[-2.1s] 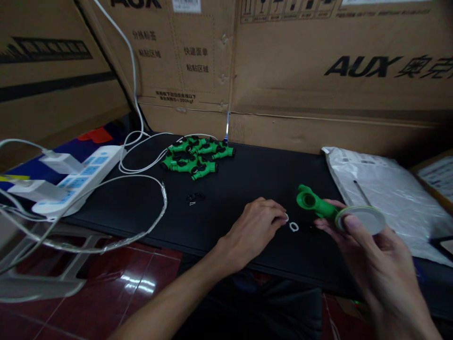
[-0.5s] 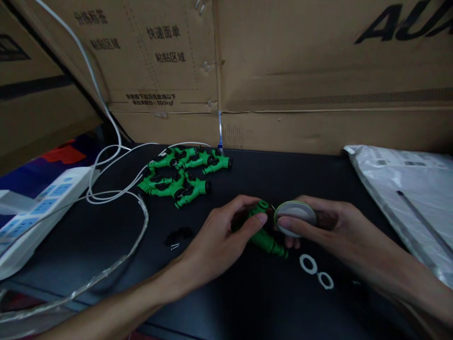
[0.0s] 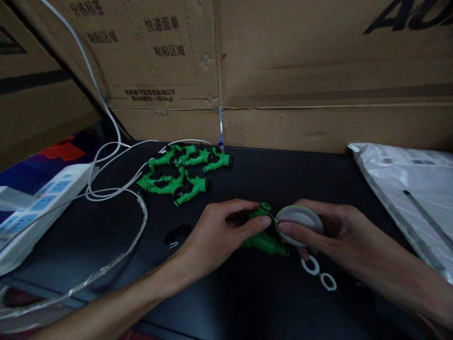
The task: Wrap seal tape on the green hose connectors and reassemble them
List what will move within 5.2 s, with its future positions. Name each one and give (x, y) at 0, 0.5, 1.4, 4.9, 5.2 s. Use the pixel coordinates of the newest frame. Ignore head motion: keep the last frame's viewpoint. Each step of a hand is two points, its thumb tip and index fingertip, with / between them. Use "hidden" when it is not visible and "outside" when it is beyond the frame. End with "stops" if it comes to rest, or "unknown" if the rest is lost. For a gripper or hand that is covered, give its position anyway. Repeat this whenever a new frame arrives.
green plastic tap body: (260, 236) (259, 242) (261, 247) (255, 264) (256, 265)
round white lid with yellow-green rim: (299, 225) (302, 224) (311, 227) (330, 242) (327, 243)
left hand: (271, 220)/(271, 214) (275, 225)/(271, 224) (273, 226)/(281, 209) (284, 224)/(283, 217) (281, 223)/(276, 223)
right hand: (277, 226)/(282, 238) (276, 225)/(286, 238) (277, 228)/(284, 242) (286, 247)/(304, 258) (283, 244)/(307, 263)

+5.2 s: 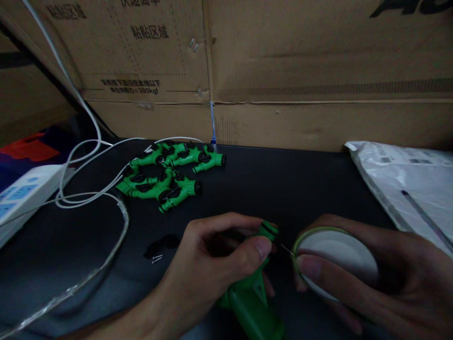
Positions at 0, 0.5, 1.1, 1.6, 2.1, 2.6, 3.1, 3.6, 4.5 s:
green plastic tap body: (251, 293) (252, 295) (252, 294) (252, 293) (250, 296) (245, 296) (244, 298) (241, 298) (227, 273)
round white lid with yellow-green rim: (335, 263) (331, 259) (326, 253) (323, 257) (318, 255) (316, 255) (311, 254) (309, 250) (308, 247)
left hand: (281, 240)/(274, 235) (287, 247)/(277, 241) (275, 231)/(287, 234) (260, 229)/(285, 225) (267, 225)/(283, 225) (275, 227)/(284, 235) (262, 228)/(287, 227) (272, 237)/(292, 229) (246, 197)/(252, 210)

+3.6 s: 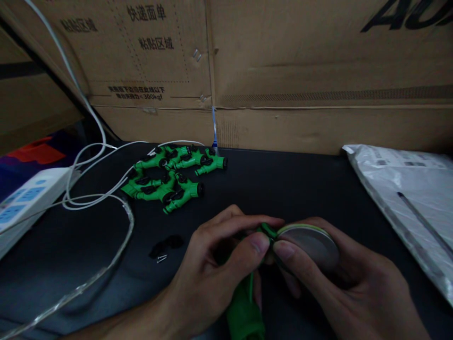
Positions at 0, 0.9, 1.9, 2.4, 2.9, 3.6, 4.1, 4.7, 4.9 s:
green plastic tap body: (244, 291) (230, 269) (267, 311) (298, 197) (285, 230) (246, 243) (249, 248) stops
round white lid with yellow-green rim: (306, 247) (306, 245) (366, 306) (387, 209) (357, 228) (297, 214) (296, 223) stops
left hand: (272, 235)/(290, 228) (247, 198)/(252, 211) (247, 191)/(243, 206) (300, 267)/(302, 263) (299, 279)/(281, 204) (257, 202)/(258, 205) (263, 209)/(259, 217) (261, 212)/(257, 223) (261, 216)/(257, 226)
right hand: (266, 261)/(271, 252) (270, 237)/(275, 260) (351, 297)/(312, 298) (362, 187)/(352, 192) (334, 215)/(312, 216) (267, 216)/(271, 225) (266, 222)/(281, 249) (266, 223)/(286, 255) (267, 221)/(290, 257)

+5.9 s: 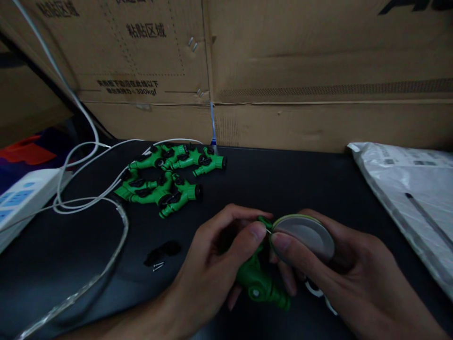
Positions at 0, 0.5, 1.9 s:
green plastic tap body: (256, 272) (236, 240) (335, 210)
round white lid with yellow-green rim: (302, 239) (280, 275) (441, 236)
left hand: (267, 221)/(273, 227) (237, 189)/(243, 199) (299, 272)/(309, 266)
right hand: (264, 234)/(283, 269) (247, 285)/(245, 284) (449, 248)/(401, 245)

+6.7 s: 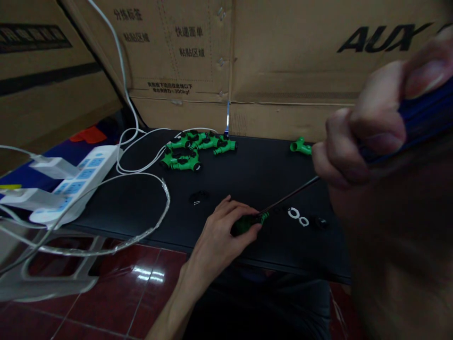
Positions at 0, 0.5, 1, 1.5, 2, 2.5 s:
blue-handled screwdriver: hidden hidden hidden (306, 138) (329, 107) (332, 109)
green Y-shaped hose connector: (249, 223) (250, 222) (249, 222) (253, 216) (249, 208) (251, 210)
left hand: (258, 226)/(259, 215) (258, 226)/(260, 214) (257, 223)/(261, 217) (260, 218)/(262, 212) (257, 212)/(257, 205) (255, 212)/(260, 207)

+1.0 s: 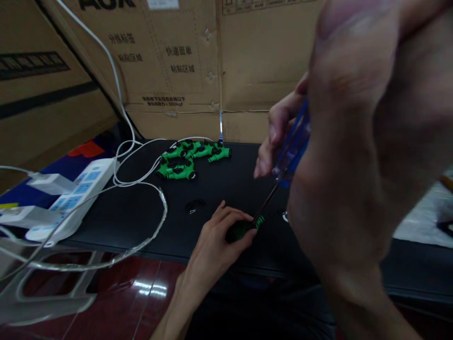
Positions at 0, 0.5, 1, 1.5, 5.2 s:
blue-handled screwdriver: hidden (272, 156) (286, 130) (293, 129) (243, 159)
green Y-shaped hose connector: (245, 229) (248, 222) (245, 215) (247, 216) (251, 220)
left hand: (253, 229)/(255, 223) (256, 224)/(256, 218) (252, 218)/(252, 211) (251, 218)/(255, 212) (253, 206)/(255, 211)

